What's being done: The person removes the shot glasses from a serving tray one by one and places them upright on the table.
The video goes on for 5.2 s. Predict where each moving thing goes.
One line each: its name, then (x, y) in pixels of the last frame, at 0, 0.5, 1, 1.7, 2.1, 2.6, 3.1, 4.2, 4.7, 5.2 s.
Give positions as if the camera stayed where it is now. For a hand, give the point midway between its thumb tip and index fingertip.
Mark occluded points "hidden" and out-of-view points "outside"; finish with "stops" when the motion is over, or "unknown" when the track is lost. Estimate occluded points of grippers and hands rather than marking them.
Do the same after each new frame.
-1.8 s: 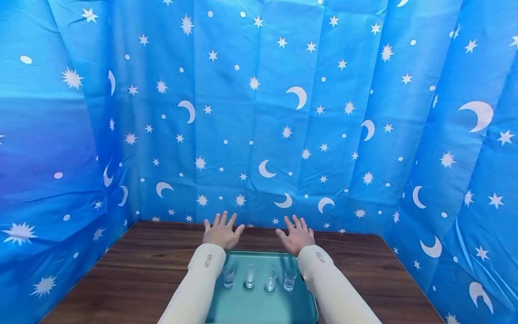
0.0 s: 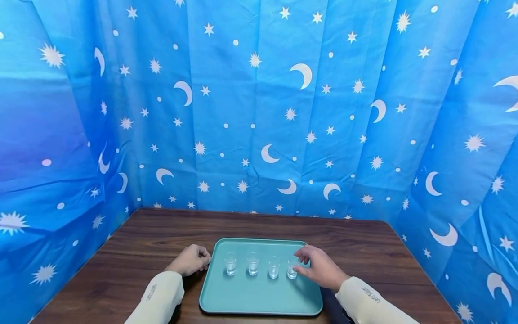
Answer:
clear shot glass: (292, 269) (293, 268) (308, 248) (317, 245) stops
clear shot glass: (274, 268) (274, 268) (274, 268) (274, 268) (274, 268) (274, 268) (274, 268) (273, 270) (283, 263) (305, 258)
right hand: (282, 259) (283, 259) (297, 243) (306, 239) (307, 239) (301, 230) (281, 238) (262, 260) (271, 255) (291, 249)

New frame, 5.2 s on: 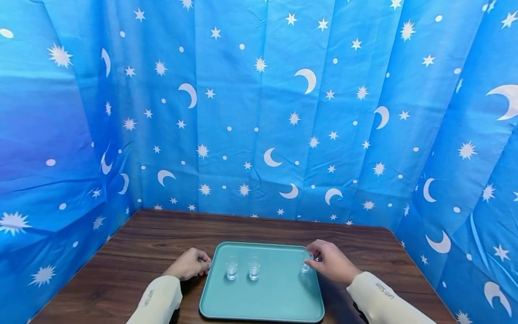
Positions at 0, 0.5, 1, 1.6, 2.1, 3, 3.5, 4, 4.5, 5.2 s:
clear shot glass: (307, 263) (323, 261) (324, 265) stops
clear shot glass: (253, 269) (253, 269) (253, 269) (253, 269) (253, 269) (253, 269) (253, 269) (253, 269) (264, 268) (296, 265)
right hand: (293, 254) (310, 253) (311, 257) (312, 256) (300, 251) (264, 258) (244, 259) (241, 261) (252, 261) (282, 257)

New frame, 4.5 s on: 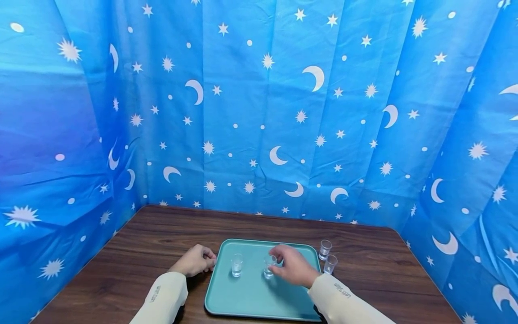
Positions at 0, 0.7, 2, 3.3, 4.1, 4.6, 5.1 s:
clear shot glass: (270, 266) (301, 264) (335, 273) stops
right hand: (257, 258) (288, 255) (321, 266) (315, 258) (276, 246) (259, 244) (245, 247)

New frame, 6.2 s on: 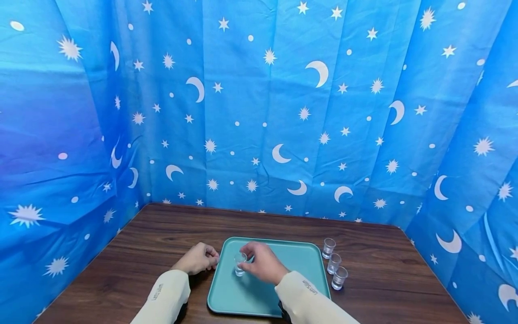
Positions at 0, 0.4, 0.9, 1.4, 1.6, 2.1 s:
clear shot glass: (240, 265) (248, 265) (276, 265) (305, 270) (315, 275) (335, 283)
right hand: (228, 256) (236, 257) (263, 256) (290, 261) (300, 264) (320, 274)

